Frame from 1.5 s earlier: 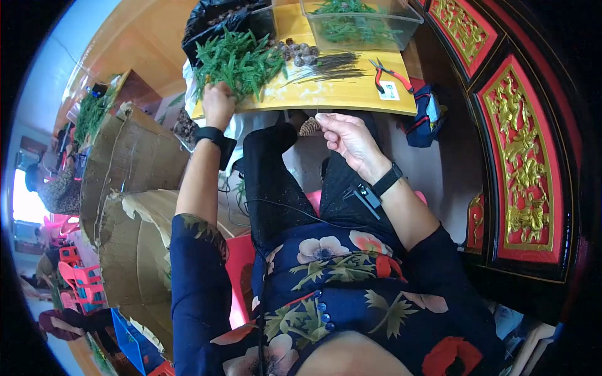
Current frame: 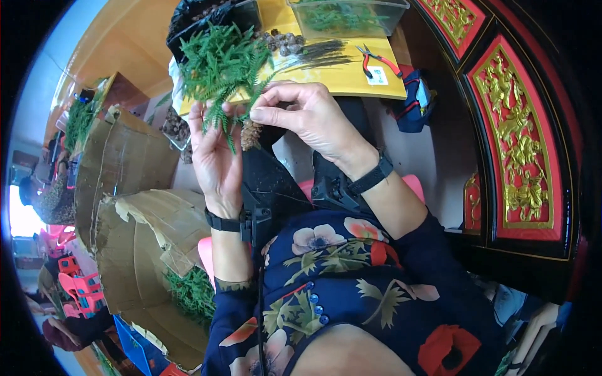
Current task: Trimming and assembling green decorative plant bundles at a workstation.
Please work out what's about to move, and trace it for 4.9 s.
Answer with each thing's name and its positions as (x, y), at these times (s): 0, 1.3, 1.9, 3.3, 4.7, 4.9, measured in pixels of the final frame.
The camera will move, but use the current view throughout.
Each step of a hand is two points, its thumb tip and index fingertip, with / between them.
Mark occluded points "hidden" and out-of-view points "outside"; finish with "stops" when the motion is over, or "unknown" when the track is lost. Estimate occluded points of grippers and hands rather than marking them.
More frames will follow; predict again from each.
green artificial pine sprig: (226, 105) (250, 148) (246, 151) (240, 140) (252, 136) (251, 136)
small wired pine cone: (250, 134) (273, 167) (264, 162) (262, 157) hidden hidden
left hand: (212, 126)/(196, 106) (238, 154)/(233, 148) (237, 150)/(235, 144) (235, 147)/(220, 144) (250, 147)/(245, 139) (248, 148)/(245, 141)
right hand: (258, 112)/(255, 111) (271, 156)/(274, 149) (268, 147)/(270, 142) (263, 145)/(267, 142) (265, 139)/(271, 137) (266, 140)/(271, 137)

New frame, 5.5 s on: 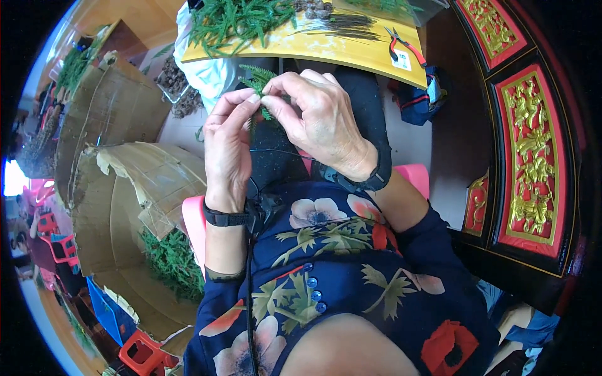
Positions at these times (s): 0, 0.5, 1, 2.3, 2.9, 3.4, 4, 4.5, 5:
green artificial pine sprig: (259, 87) (257, 97) (257, 96) (259, 89) (268, 90) (282, 111) (312, 142) (248, 98) (240, 101)
small wired pine cone: hidden hidden (275, 98) hidden hidden hidden (305, 144) (297, 144) (290, 145)
left hand: (252, 99)/(253, 92) (242, 102)/(245, 90) (240, 103)/(246, 90) (277, 102)/(268, 97) (266, 95)/(263, 96) (288, 100)/(285, 99) (311, 120)/(314, 118) (311, 106)/(300, 105) (301, 105)/(293, 106)
right hand: (274, 102)/(278, 95) (279, 106)/(279, 98) (280, 102)/(279, 92) (298, 109)/(299, 103) (294, 105)/(294, 93) (304, 89)/(300, 71) (317, 100)/(318, 97) (322, 89)/(324, 86) (318, 91)/(319, 86)

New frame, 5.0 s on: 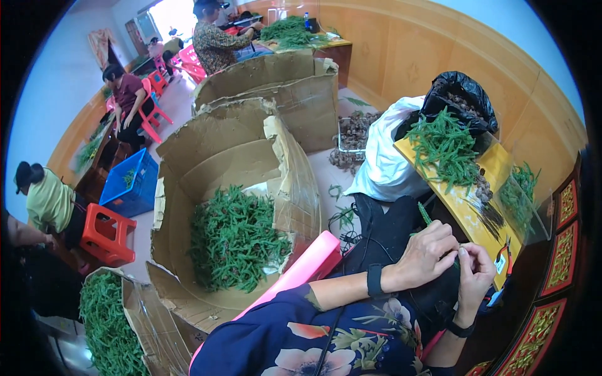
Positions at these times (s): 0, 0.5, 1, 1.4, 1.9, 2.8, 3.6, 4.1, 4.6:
green artificial pine sprig: (427, 220) (431, 267) (428, 271) (434, 268) (425, 223) (457, 250) (453, 252) (451, 250) (457, 260)
small wired pine cone: (432, 267) (428, 264) hidden hidden hidden (443, 250) (441, 253) (443, 256) (445, 259)
left hand: (454, 253)/(450, 250) (447, 256)/(441, 255) (442, 260)/(438, 257) (449, 256)/(445, 252) (453, 258)/(447, 256) (463, 235)/(464, 233) (461, 238)/(461, 237) (455, 231)/(457, 230) (465, 244)/(467, 243)
right hand: (462, 252)/(464, 249) (451, 260)/(455, 251) (452, 260)/(456, 254) (461, 256)/(464, 250) (462, 256)/(464, 256) unknown

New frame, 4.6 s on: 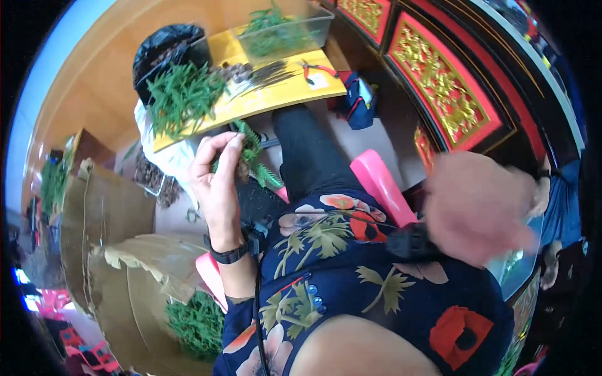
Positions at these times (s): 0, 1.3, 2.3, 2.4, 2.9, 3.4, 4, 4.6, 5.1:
green artificial pine sprig: (250, 155) (250, 162) (238, 166) (240, 165) (235, 169) (244, 173) (245, 179) (230, 168) (229, 167)
small wired pine cone: (242, 170) (240, 176) (229, 179) (230, 178) (224, 180) (219, 186) (216, 187) (223, 177) (221, 178)
red and black needle-nose pliers: (314, 70) (300, 67) (311, 66) (315, 68) (261, 121) (251, 134) (249, 138) (244, 141) (252, 127)
left hand: (234, 140)/(236, 137) (235, 149)/(237, 147) (222, 153)/(225, 150) (221, 154)/(224, 150) (214, 155)/(220, 150) (211, 160)/(219, 156) (210, 162)/(216, 155) (217, 153)/(219, 150) (215, 149)/(214, 148)
right hand: (546, 263)/(520, 254) (303, 88)/(312, 85) (309, 72)/(316, 71) (311, 74)/(319, 73) (269, 132)/(253, 117) (271, 140)/(246, 124) (267, 142)/(242, 127) (252, 153)/(248, 142) (254, 147)/(259, 143)

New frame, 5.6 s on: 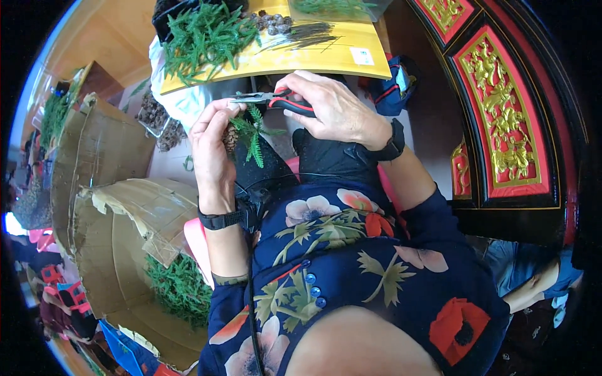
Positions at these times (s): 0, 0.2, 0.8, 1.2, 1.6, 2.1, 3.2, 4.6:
green artificial pine sprig: (251, 131) (251, 129) (234, 122) (234, 119) (234, 125) (238, 125) (224, 128) (228, 131)
small wired pine cone: (230, 138) (230, 140) hidden hidden hidden hidden (213, 137) (218, 134)
red and black needle-nose pliers: (277, 100) (278, 101) (367, 43) (354, 69) (271, 115) (267, 114) (231, 103) (247, 106)
left hand: (225, 107)/(236, 101) (228, 111)/(237, 102) (220, 112)/(221, 102) (222, 112)/(223, 104) (217, 112)/(215, 103) (221, 114)/(219, 106) (209, 113)/(211, 109) (211, 114)/(213, 111)
right hand: (291, 112)/(283, 90) (290, 109)/(286, 92) (350, 62)/(346, 44) (346, 89)/(343, 78) (281, 130)/(285, 119) (276, 130)/(283, 117) (259, 94)/(256, 82) (279, 129)/(253, 110)

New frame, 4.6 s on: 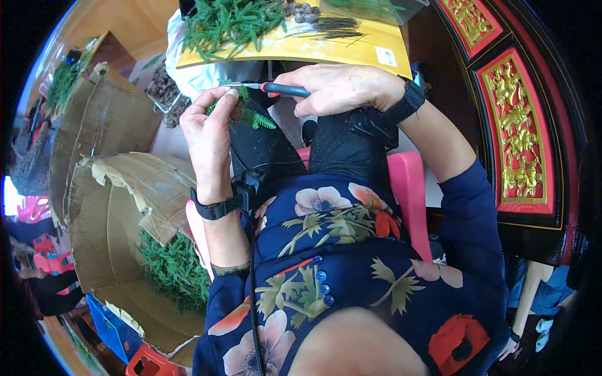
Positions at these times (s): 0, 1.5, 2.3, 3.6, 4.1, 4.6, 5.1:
green artificial pine sprig: (247, 111) (248, 112) (255, 115) (266, 101) (254, 96) (253, 95) (258, 103)
red and black needle-nose pliers: (270, 87) (271, 91) (271, 93) (265, 46) (288, 79) (283, 85) (289, 90)
left hand: (232, 91)/(234, 89) (230, 95)/(235, 93) (227, 99)/(235, 97) (256, 90)/(256, 76) (244, 86)/(241, 75) (242, 86)/(238, 77) (249, 87)/(247, 82)
right hand: (301, 116)/(275, 93) (311, 115)/(269, 86) (312, 111)/(272, 86) (264, 68)/(261, 48) (296, 101)/(292, 93) (293, 108)/(293, 96) (301, 114)/(293, 101)

